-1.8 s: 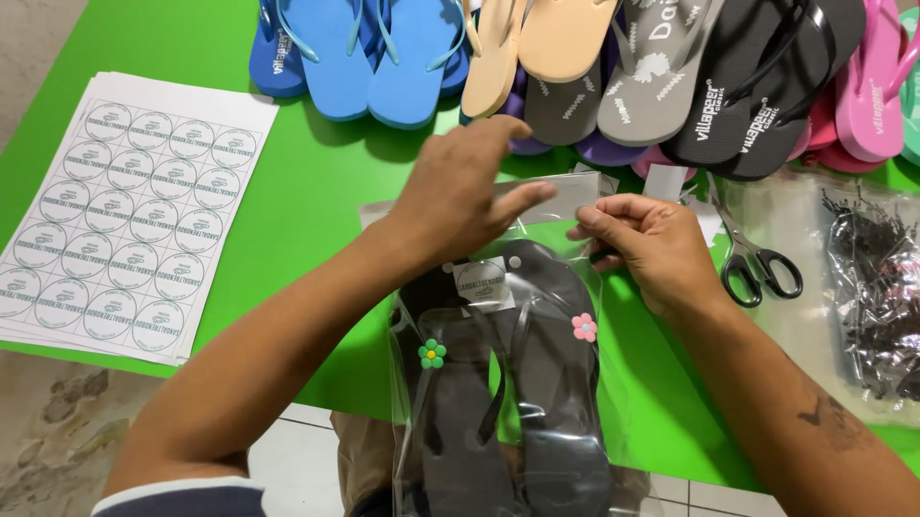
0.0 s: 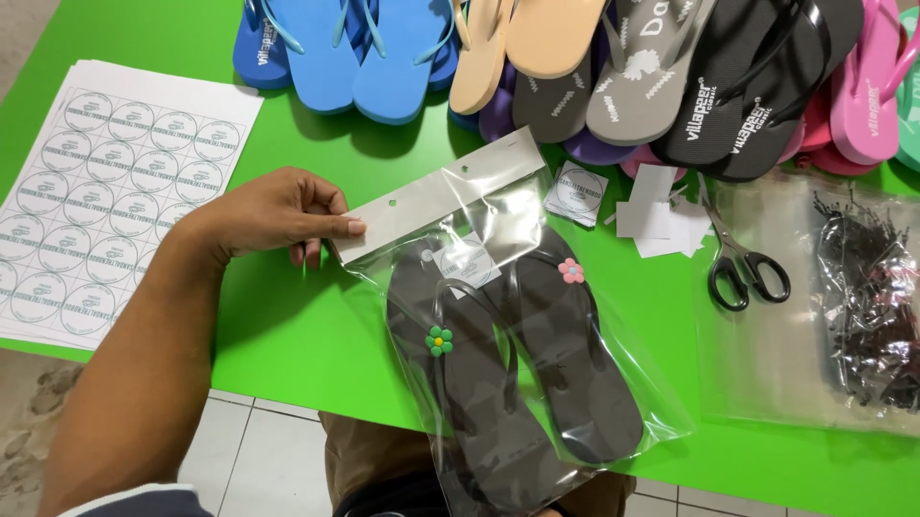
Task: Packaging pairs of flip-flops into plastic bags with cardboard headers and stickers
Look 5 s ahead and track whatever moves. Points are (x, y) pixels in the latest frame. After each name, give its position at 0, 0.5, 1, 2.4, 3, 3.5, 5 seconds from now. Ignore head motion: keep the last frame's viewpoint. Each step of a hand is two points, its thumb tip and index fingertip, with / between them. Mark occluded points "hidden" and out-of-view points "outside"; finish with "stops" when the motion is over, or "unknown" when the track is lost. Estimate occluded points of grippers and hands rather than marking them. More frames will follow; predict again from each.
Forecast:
bagged pair of black flip-flops: (506, 342) (494, 345) (508, 347) (440, 355) (414, 363) (275, 296) outside
left hand: (362, 236)/(347, 244) (370, 220)/(350, 229) (396, 177)/(384, 187) unknown

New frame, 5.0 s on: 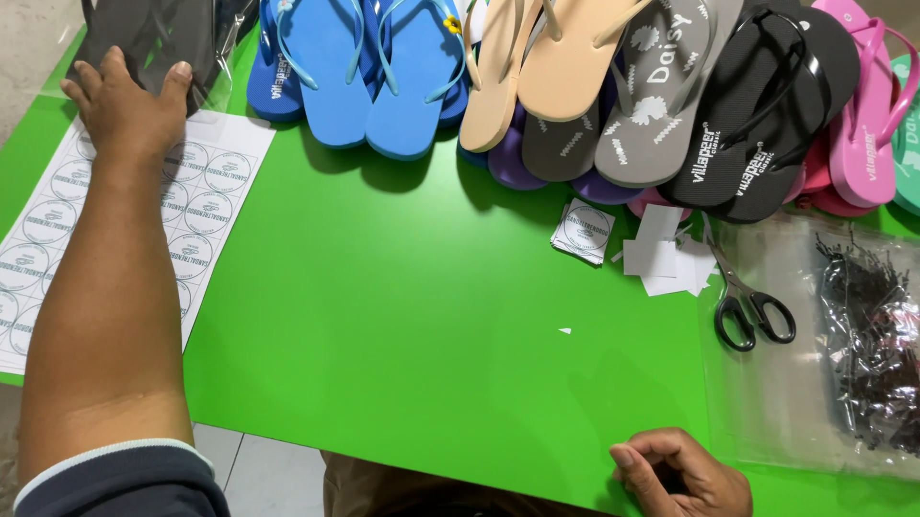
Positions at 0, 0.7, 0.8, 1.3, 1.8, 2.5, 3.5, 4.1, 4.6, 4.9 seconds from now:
light blue flip-flop with white flower: (325, 60) (325, 60) (325, 60) (325, 60) (321, 37) (321, 63) (309, 73) (305, 78) (442, 175) (541, 304)
left hand: (182, 67)/(110, 51) (188, 46)/(89, 15) (253, 48)/(191, 15) (564, 237)/(548, 246) (404, 44)/(351, 40) (358, 36)/(337, 54) (349, 33)/(328, 19) (345, 36)/outside (475, 136)/(387, 69) (566, 278)/(519, 187)
right hand: (621, 452)/(620, 462) (618, 457)/(615, 464) (613, 454)/(611, 463) (545, 371)/(576, 377) (551, 337)/(575, 346) (552, 339)/(575, 348) (551, 343)/(574, 350) (552, 345)/(575, 352) (573, 347)/(568, 306) (547, 354)/(560, 333)

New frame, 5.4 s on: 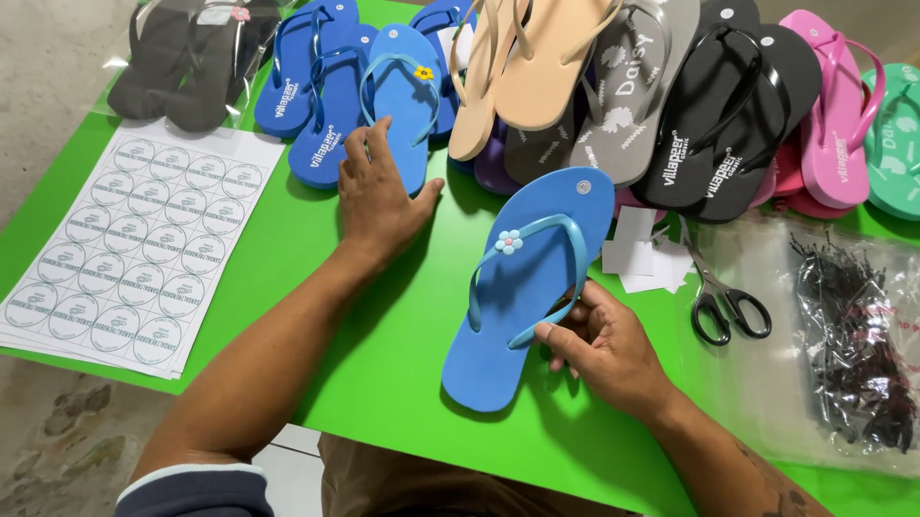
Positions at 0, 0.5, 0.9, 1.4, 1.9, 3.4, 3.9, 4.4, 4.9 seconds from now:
light blue flip-flop with white flower: (523, 287) (494, 320) (494, 320) (491, 361) stops
light blue flip-flop with yellow flower: (401, 109) (460, 99) (636, 220) (548, 283) (566, 257) (592, 280) (590, 290) (600, 276) (567, 273)
pair of dark blue Villapeer flip-flops: (319, 92) (319, 92) (319, 92) (319, 92) (326, 84) (738, 115) (729, 115) (727, 89) (727, 89)
left hand: (436, 180)/(385, 116) (480, 226)/(436, 152) (563, 342)/(540, 221) (562, 321)/(530, 289) (346, 62)/(293, 38) (737, 33)/(758, 24) (722, 64)/(772, 46) (603, 112)/(568, 64) (528, 190)/(529, 200)
right hand: (539, 332)/(541, 310) (567, 312)/(563, 310) (674, 274)/(665, 266) (592, 291)/(590, 274) (610, 277)/(613, 263) (584, 279)/(585, 273) (579, 282)/(582, 280) (613, 284)/(619, 274) (588, 276)/(603, 260)

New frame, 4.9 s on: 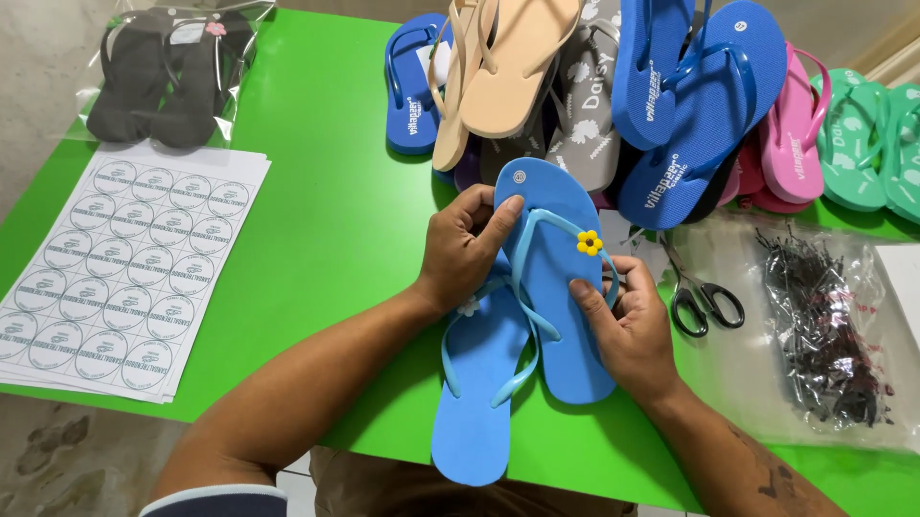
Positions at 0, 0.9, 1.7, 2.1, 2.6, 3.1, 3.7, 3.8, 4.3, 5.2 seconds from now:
light blue flip-flop with white flower: (482, 362) (481, 359) (481, 271) (470, 274) (400, 250) (405, 255) (483, 275) (487, 278) (489, 288) (470, 308)
light blue flip-flop with yellow flower: (558, 280) (624, 244) (597, 253) (590, 262) (584, 275) (584, 277) (588, 271) (586, 271) (580, 273) (576, 277)
left hand: (513, 202)/(514, 211) (521, 265)/(486, 256) (495, 160)/(491, 155) (490, 164)/(487, 153) (417, 117)/(427, 174) (418, 114)/(437, 183) (494, 152)/(496, 157) (488, 158)/(498, 152) (487, 168)/(503, 160) (494, 194)/(479, 199)
right hand: (573, 281)/(587, 265) (654, 271)/(661, 256) (628, 276)/(632, 256) (632, 279)/(634, 259) (623, 287)/(620, 266) (625, 283)/(620, 269) (639, 276)/(631, 263) (635, 274)/(628, 262) (626, 274)/(621, 263) (624, 274)/(621, 261)

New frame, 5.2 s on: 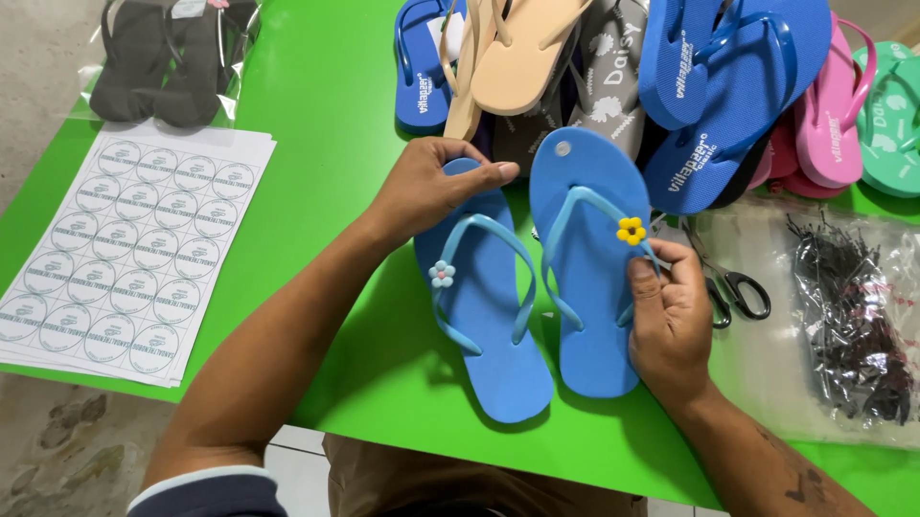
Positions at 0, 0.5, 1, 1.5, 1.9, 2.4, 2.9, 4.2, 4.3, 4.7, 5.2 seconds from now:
light blue flip-flop with white flower: (480, 293) (424, 307) (435, 310) (435, 310) (435, 310) (435, 310) (438, 314) stops
light blue flip-flop with yellow flower: (592, 261) (560, 293) (530, 281) (527, 283) (530, 282) (524, 287) (511, 283) (508, 285) (516, 281) stops
left hand: (508, 172)/(491, 178) (412, 200)/(398, 203) (426, 233)/(391, 170) (454, 241)/(479, 192) (464, 230)/(484, 198) (461, 249)/(485, 219) (403, 224)/(411, 182) (455, 333)/(453, 220) (453, 332)/(453, 222) (452, 331)/(451, 222) (651, 294)/(645, 263)
right hand: (645, 258)/(641, 244) (611, 268)/(600, 256) (557, 310)/(580, 247) (525, 356)/(570, 248) (533, 350)/(575, 254) (533, 353)/(546, 293) (519, 350)/(536, 285) (524, 333)/(508, 292) (529, 335)/(510, 296) (794, 258)/(816, 218) (770, 263)/(804, 242)

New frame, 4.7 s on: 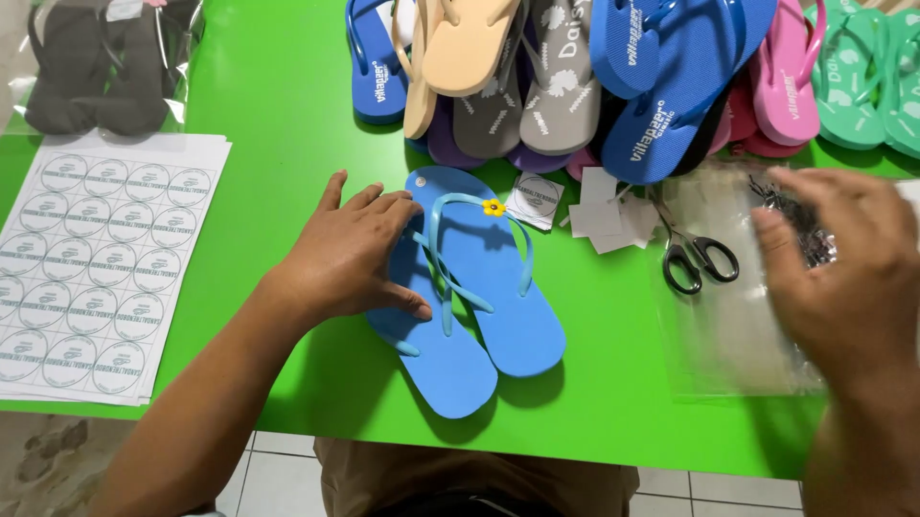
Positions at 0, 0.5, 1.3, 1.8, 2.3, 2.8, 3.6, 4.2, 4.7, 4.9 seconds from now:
thin black tag fastener: hidden hidden hidden hidden hidden (535, 222) (511, 246) (593, 234) (562, 234) (520, 253)
left hand: (428, 322)/(418, 211) (618, 265)/(610, 235) (741, 198)/(737, 204) (769, 166)/(781, 164) (689, 35)/(741, 22) (479, 182)/(481, 187) (465, 232)/(469, 247) (437, 266)/(464, 210) (444, 241)/(436, 252) (419, 231)/(425, 236)
right hand: (754, 217)/(772, 176) (736, 227)/(767, 203) (771, 221)/(784, 204) (762, 213)/(775, 204) (756, 217)/(767, 207) (759, 209)/(816, 199) (530, 260)/(528, 245) (594, 212)/(594, 224) (570, 225)/(571, 232) (541, 252)/(542, 252)

